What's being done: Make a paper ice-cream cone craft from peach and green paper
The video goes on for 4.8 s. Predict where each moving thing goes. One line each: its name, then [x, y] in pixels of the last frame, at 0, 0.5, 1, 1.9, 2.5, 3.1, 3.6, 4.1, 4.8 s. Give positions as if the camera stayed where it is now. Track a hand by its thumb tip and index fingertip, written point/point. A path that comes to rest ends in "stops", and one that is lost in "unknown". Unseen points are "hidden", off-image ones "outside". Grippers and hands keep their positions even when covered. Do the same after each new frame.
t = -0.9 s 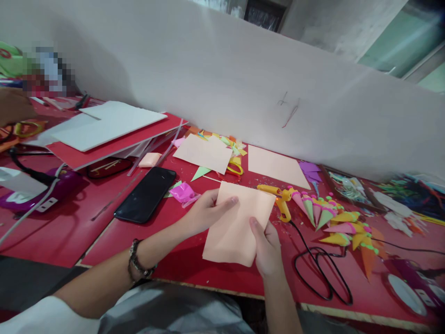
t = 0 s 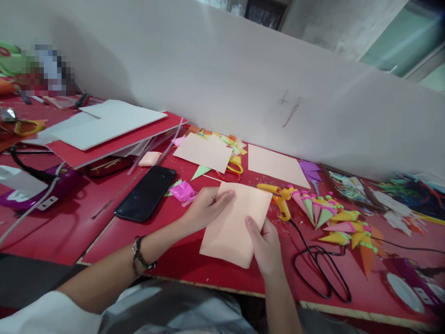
peach paper sheet: [235, 224] [223, 236] [233, 225] [224, 229] [226, 229] [225, 224] [227, 229] [227, 236] [229, 252]
left hand: [233, 193]/[217, 207] [241, 211]/[221, 217] [231, 205]/[223, 206] [225, 212]/[218, 215] [220, 209]/[217, 213] [225, 252]/[241, 249] [212, 241]/[212, 204] [211, 230]/[216, 206] [202, 264]/[219, 258]
right hand: [246, 218]/[241, 218] [252, 209]/[246, 217] [265, 203]/[264, 219] [245, 233]/[238, 217] [251, 262]/[243, 236] [249, 263]/[241, 238] [250, 248]/[249, 227] [249, 238]/[256, 216] [253, 261]/[243, 250]

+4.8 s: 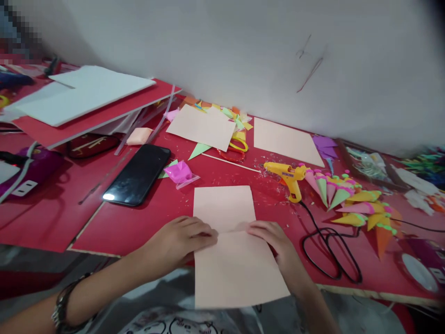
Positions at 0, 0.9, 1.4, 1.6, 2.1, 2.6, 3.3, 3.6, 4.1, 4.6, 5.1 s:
peach paper sheet: [231, 237] [225, 211] [225, 211] [225, 211] [225, 210] [226, 211] [226, 209] [226, 209] [226, 208] [226, 206] [229, 231]
left hand: [202, 249]/[220, 243] [201, 226]/[188, 235] [193, 223]/[195, 214] [223, 244]/[234, 225] [229, 280]/[239, 231] [228, 280]/[237, 231] [233, 280]/[240, 229] [233, 275]/[240, 230] [193, 262]/[210, 226] [199, 230]/[202, 200] [201, 231]/[215, 230]
right hand: [257, 246]/[246, 234] [247, 220]/[254, 232] [249, 221]/[253, 232] [250, 220]/[253, 231] [250, 220]/[252, 231] [250, 219]/[252, 230] [251, 217]/[252, 228] [251, 217]/[253, 228] [251, 218]/[253, 228] [250, 218]/[255, 231] [251, 249]/[243, 237]

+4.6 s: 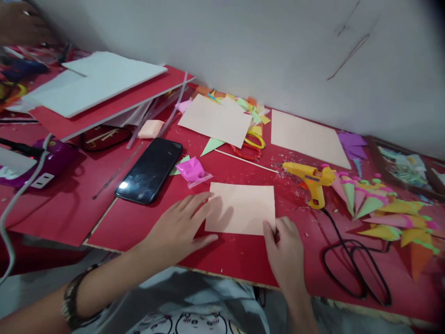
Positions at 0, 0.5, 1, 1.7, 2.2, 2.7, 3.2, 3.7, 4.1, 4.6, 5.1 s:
peach paper sheet: [241, 209] [243, 237] [248, 212] [241, 209] [241, 209] [240, 210] [243, 209] [241, 210] [242, 210] [241, 210] [244, 212]
left hand: [212, 233]/[216, 201] [214, 234]/[228, 234] [212, 222]/[204, 229] [209, 214]/[202, 223] [209, 213]/[203, 220] [213, 225]/[226, 202] [210, 224]/[226, 198] [211, 225]/[227, 202] [210, 225]/[221, 205] stops
right hand: [266, 224]/[271, 238] [267, 258]/[258, 244] [265, 232]/[264, 236] [266, 226]/[267, 234] [267, 225]/[268, 230] [268, 224]/[267, 232] [249, 240]/[244, 218] [227, 244]/[214, 225] [227, 245]/[218, 225] [228, 243]/[218, 227] [263, 221]/[279, 196]

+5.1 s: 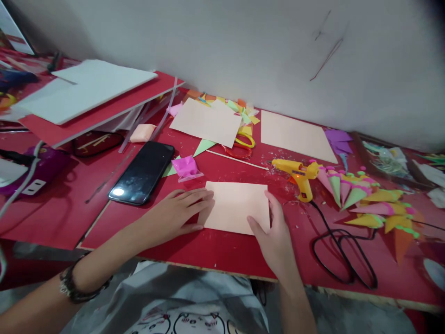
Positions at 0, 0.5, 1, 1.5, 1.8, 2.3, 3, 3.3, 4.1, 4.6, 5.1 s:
peach paper sheet: [236, 208] [238, 208] [245, 202] [244, 212] [241, 219] [237, 230] [232, 225] stops
left hand: [202, 223]/[215, 201] [202, 224]/[218, 193] [214, 194]/[211, 194] [217, 201]/[198, 215] [224, 208]/[210, 216] [226, 201]/[205, 213] [231, 202]/[219, 213] [229, 201]/[220, 213] [230, 195]/[219, 210] stops
right hand: [254, 215]/[268, 191] [263, 215]/[277, 193] [275, 215]/[282, 194] [298, 211]/[313, 188] [266, 200]/[260, 190] [244, 198]/[239, 203] [241, 200]/[240, 203] [243, 200]/[239, 206] [243, 197]/[242, 204] [241, 199]/[250, 212] [241, 198]/[255, 212]

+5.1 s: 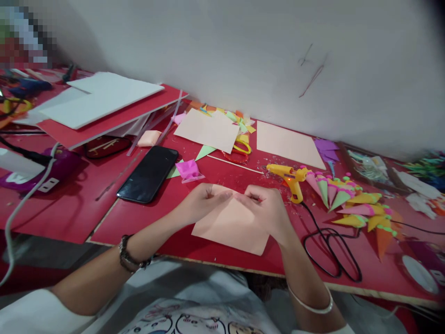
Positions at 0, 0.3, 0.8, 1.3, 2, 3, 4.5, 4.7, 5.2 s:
peach paper sheet: [232, 221] [231, 222] [234, 218] [238, 210] [237, 208] [239, 210] [238, 208] [239, 207] [240, 201]
left hand: [231, 193]/[221, 208] [231, 191]/[228, 205] [217, 194]/[214, 194] [219, 228]/[230, 203] [213, 229]/[228, 200] unknown
right hand: [240, 195]/[251, 208] [238, 193]/[246, 206] [232, 194]/[238, 198] [232, 190]/[237, 194] [233, 221]/[223, 214] [274, 249]/[267, 234] [243, 224]/[238, 207] [242, 230]/[238, 206] [258, 198]/[254, 201]

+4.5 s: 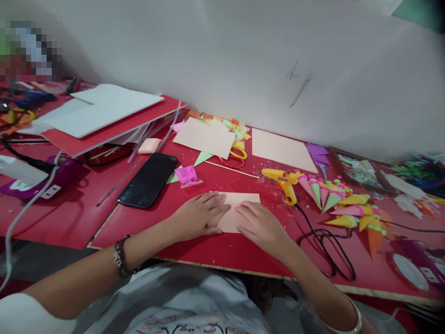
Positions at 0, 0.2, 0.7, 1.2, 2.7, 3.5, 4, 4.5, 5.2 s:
peach paper sheet: [235, 212] [236, 210] [236, 204] [241, 224] [234, 225] [246, 195] [241, 210] [247, 192] [240, 200]
left hand: [222, 231]/[231, 206] [224, 221]/[230, 201] [231, 197]/[232, 202] [230, 197]/[214, 210] [239, 202]/[226, 206] [234, 193]/[227, 185] [251, 236]/[241, 217] [225, 203]/[232, 183] [234, 157]/[229, 167]
right hand: [240, 227]/[235, 210] [239, 232]/[235, 209] [252, 200]/[250, 203] [251, 200]/[250, 208] [250, 203]/[249, 209] [261, 199]/[260, 211] [241, 221]/[248, 206] [270, 189]/[264, 183] [279, 193]/[274, 181]

